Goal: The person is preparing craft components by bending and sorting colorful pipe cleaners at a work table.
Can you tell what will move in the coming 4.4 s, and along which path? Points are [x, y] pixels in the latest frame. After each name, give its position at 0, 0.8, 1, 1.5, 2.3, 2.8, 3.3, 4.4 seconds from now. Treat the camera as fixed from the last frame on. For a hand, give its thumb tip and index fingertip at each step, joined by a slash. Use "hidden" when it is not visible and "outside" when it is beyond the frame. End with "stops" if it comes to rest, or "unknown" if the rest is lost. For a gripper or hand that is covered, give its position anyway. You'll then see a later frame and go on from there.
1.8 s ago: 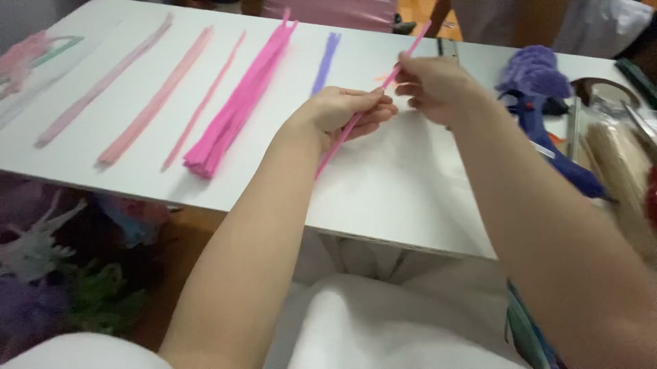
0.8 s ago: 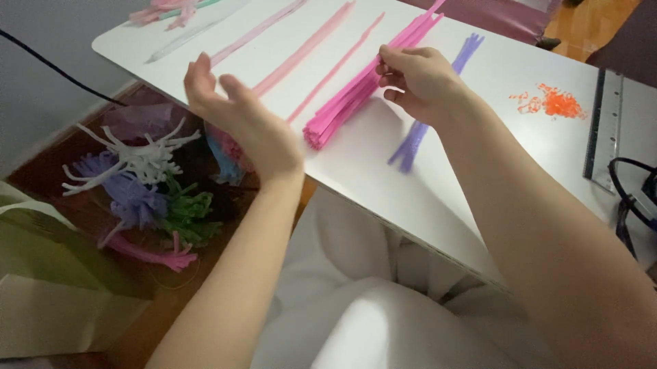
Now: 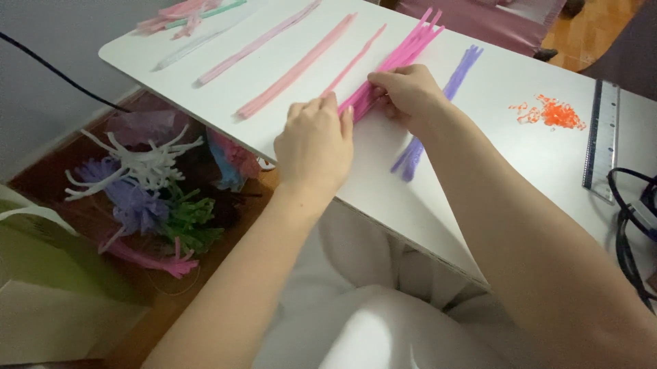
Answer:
left hand: [349, 108]/[332, 99] [357, 110]/[332, 87] [359, 109]/[334, 92] [299, 84]/[284, 60] [168, 245]/[164, 259] [179, 256]/[186, 262] [185, 260]/[190, 267] [183, 267]/[184, 270]
right hand: [372, 81]/[377, 90] [351, 77]/[344, 65] [342, 87]/[335, 81] [325, 65]/[319, 41] [238, 274]/[242, 263] [180, 284]/[174, 264] [183, 289]/[181, 276] [190, 271]/[197, 266]

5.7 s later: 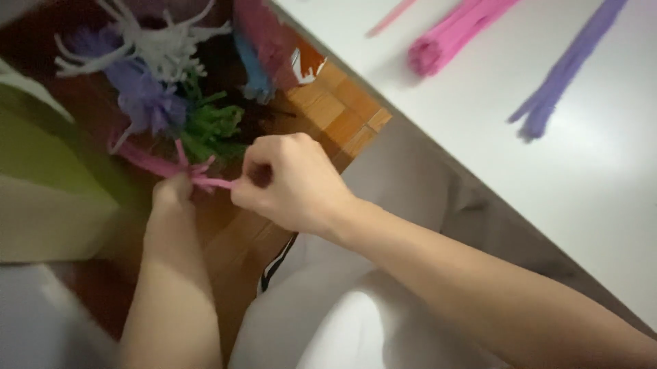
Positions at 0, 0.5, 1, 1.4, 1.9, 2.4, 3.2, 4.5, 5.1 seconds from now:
hot pink pipe cleaner: [205, 181] [550, 111] outside outside outside outside outside outside outside
left hand: [205, 165]/[217, 155] [158, 134]/[93, 147] outside outside outside outside outside outside outside
right hand: [238, 178]/[254, 184] outside outside outside outside outside outside outside outside

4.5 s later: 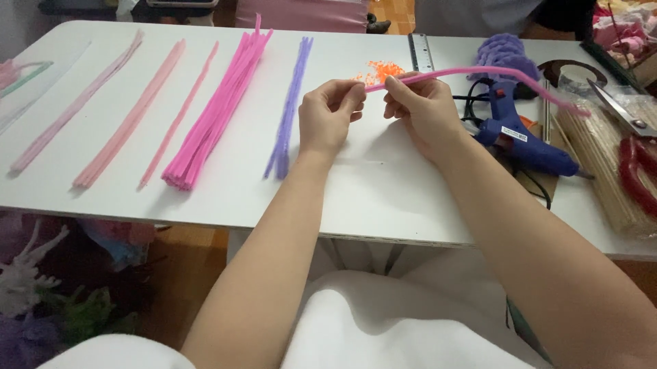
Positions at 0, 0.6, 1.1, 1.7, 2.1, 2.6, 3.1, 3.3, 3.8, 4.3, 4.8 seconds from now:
hot pink pipe cleaner: [472, 70] [447, 65] [443, 60] [434, 64] [419, 60] [413, 65] [408, 69] [406, 72] [386, 85] [381, 78] [392, 89]
left hand: [365, 88]/[364, 85] [374, 87]/[366, 90] [382, 99]/[372, 97] [335, 60]/[362, 87] [381, 106]/[381, 118] [383, 102]/[383, 119] [384, 113]/[385, 124] [371, 75]/[389, 121] [381, 88]/[388, 115] [369, 95]/[378, 112] [378, 91]/[387, 121]
right hand: [386, 79]/[385, 85] [391, 74]/[388, 84] [388, 80]/[389, 92] [385, 81]/[386, 92] [381, 83]/[378, 100] [389, 75]/[387, 97] [395, 71]/[389, 91] [394, 72]/[388, 93] [374, 77]/[380, 100] [392, 70]/[386, 83] [389, 70]/[384, 82]

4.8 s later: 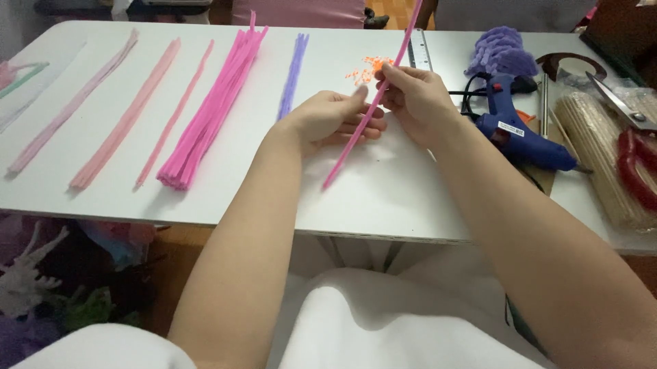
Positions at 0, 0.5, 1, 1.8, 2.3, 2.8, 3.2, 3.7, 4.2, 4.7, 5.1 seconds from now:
hot pink pipe cleaner: [385, 84] [366, 96] [369, 104] [363, 120] [359, 131] [361, 140] [346, 142] [342, 125] [345, 127] [340, 137] [341, 135]
left hand: [370, 86]/[380, 116] [373, 99]/[379, 109] [369, 89]/[378, 115] [377, 90]/[382, 105] [360, 68]/[381, 96] [376, 92]/[382, 98] [372, 87]/[379, 93] [365, 71]/[377, 91] [363, 78]/[380, 96] [367, 84]/[377, 93] [369, 79]/[377, 87]
right hand: [382, 65]/[377, 77] [373, 65]/[357, 81] [376, 55]/[369, 66] [371, 63]/[367, 75] [360, 67]/[359, 79] [360, 58]/[354, 80] [358, 66]/[354, 85] [351, 62]/[345, 84] [372, 55]/[360, 67] [365, 64]/[367, 78] [361, 62]/[359, 77]

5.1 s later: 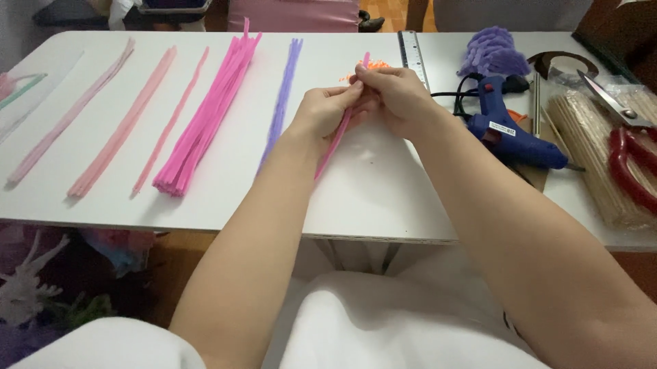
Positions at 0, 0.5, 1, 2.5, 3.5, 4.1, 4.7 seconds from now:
hot pink pipe cleaner: [337, 138] [342, 145] [345, 150] [344, 153] [244, 100] [219, 95] [220, 102]
left hand: [363, 83]/[372, 90] [365, 88]/[372, 93] [363, 77]/[374, 94] [362, 76]/[368, 96] [232, 90]/[241, 106] [152, 196]/[145, 169] [162, 172]/[162, 156]
right hand: [355, 66]/[353, 81] [354, 69]/[355, 80] [359, 68]/[357, 78] [355, 68]/[356, 78] [262, 50]/[267, 62] [224, 56]/[227, 67] [216, 66]/[221, 80]

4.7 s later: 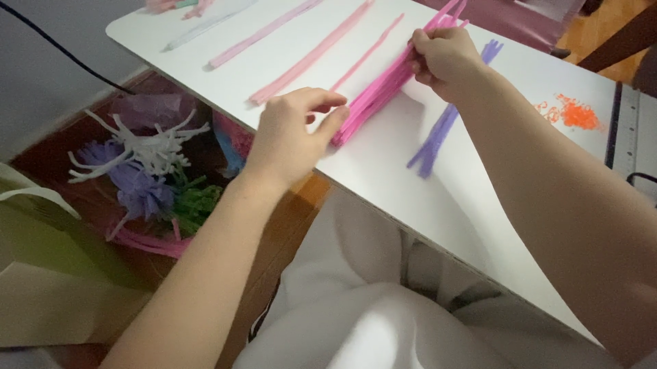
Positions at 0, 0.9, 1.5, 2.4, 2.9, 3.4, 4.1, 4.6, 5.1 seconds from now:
left hand: [346, 114]/[348, 98] [350, 123]/[362, 111] [370, 109]/[355, 74] [120, 75]/[114, 51] [168, 218]/[152, 223] [166, 244]/[158, 260] [187, 250]/[190, 250] [189, 243]/[185, 245] [161, 249]/[163, 249]
right hand: [416, 34]/[414, 50] [419, 57]/[427, 41] [379, 48]/[375, 43] [233, 62]/[233, 28] [246, 257]/[242, 246] [185, 267]/[184, 254] [186, 247]/[191, 246] [195, 249]/[204, 259] [247, 241]/[261, 245]

